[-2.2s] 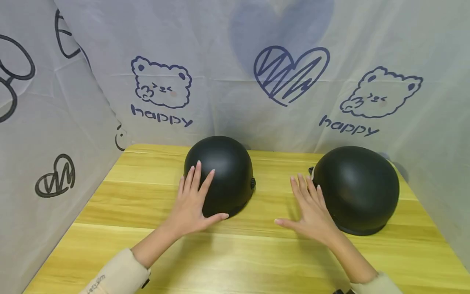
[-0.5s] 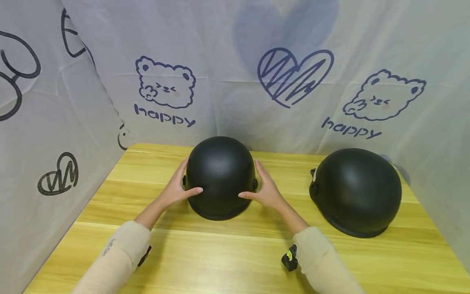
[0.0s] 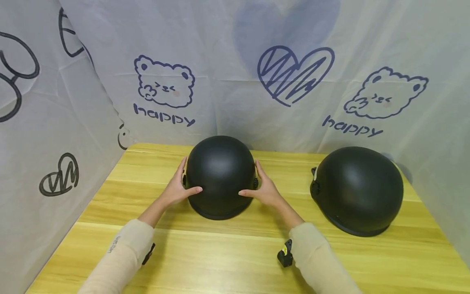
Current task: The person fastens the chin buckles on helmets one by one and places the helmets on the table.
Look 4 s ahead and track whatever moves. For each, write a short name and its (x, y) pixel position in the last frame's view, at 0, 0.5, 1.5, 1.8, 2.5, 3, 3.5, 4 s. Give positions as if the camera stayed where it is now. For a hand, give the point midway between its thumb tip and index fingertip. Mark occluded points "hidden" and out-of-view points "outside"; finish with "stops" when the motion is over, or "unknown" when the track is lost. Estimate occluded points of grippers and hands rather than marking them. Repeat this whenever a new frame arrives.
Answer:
black helmet with chin strap: (220, 177) (220, 177) (221, 178) (221, 179) (221, 179) (222, 177) (223, 172) (219, 164)
left hand: (195, 170) (194, 171) (194, 171) (194, 171) (192, 168) (189, 168) (190, 169) (183, 160)

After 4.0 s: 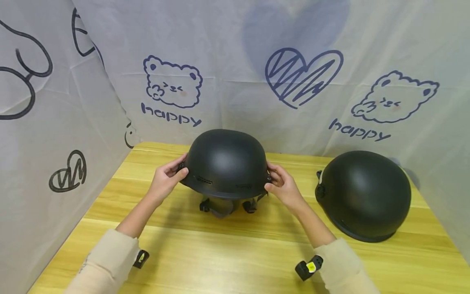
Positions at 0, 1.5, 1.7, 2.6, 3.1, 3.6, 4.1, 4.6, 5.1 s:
black helmet with chin strap: (225, 165) (232, 176) (234, 177) (240, 184) stops
left hand: (189, 160) (194, 155) (198, 156) (204, 165) (205, 165) (206, 165) (201, 158) (228, 161) (254, 196)
right hand: (261, 169) (271, 166) (271, 166) (274, 167) (274, 163) (274, 163) (279, 157) (293, 162) (293, 181)

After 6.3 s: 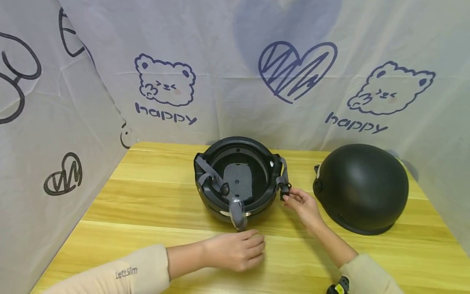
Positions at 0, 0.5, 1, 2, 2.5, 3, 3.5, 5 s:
left hand: (257, 249) (250, 243) (249, 240) (255, 244) (268, 223) (253, 189) (242, 173) (234, 158)
right hand: (281, 192) (285, 190) (292, 183) (285, 179) (279, 179) (279, 168) (276, 165) (258, 158)

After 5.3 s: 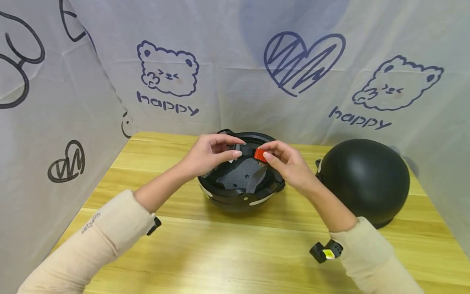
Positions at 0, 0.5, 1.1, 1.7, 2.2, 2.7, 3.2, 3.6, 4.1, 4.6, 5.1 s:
left hand: (240, 149) (242, 149) (242, 152) (242, 152) (240, 155) (241, 160) (243, 161) (246, 164) (242, 163) (236, 159) (239, 150)
right hand: (259, 152) (258, 152) (256, 154) (257, 155) (254, 159) (253, 162) (252, 163) (251, 166) (251, 164) (254, 155) (257, 148)

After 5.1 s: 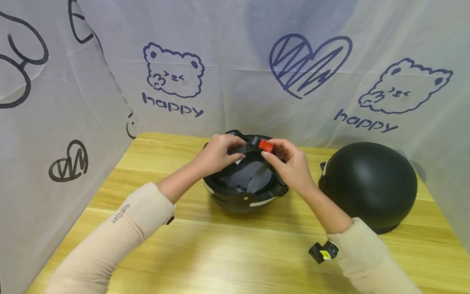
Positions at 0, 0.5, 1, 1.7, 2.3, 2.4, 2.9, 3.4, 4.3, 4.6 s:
left hand: (244, 152) (243, 154) (239, 161) (223, 135) (209, 145) (212, 149) (212, 150) (211, 151) (213, 153) (213, 149)
right hand: (262, 149) (259, 151) (252, 160) (261, 149) (284, 156) (281, 158) (275, 160) (280, 156) (278, 159) (274, 157)

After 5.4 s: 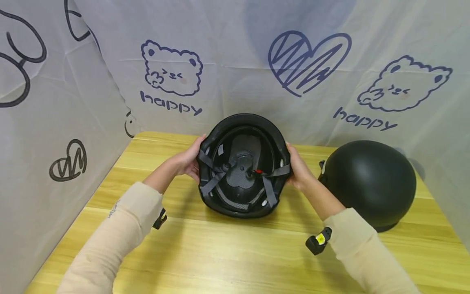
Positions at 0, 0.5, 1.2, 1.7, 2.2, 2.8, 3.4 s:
black helmet with chin strap: (244, 166) (241, 161) (237, 154) (233, 175) (233, 182) (234, 189) (234, 186)
left hand: (208, 152) (208, 145) (200, 143) (199, 159) (197, 168) (200, 177) (202, 178)
right hand: (276, 150) (281, 148) (273, 145) (267, 174) (265, 181) (263, 187) (260, 188)

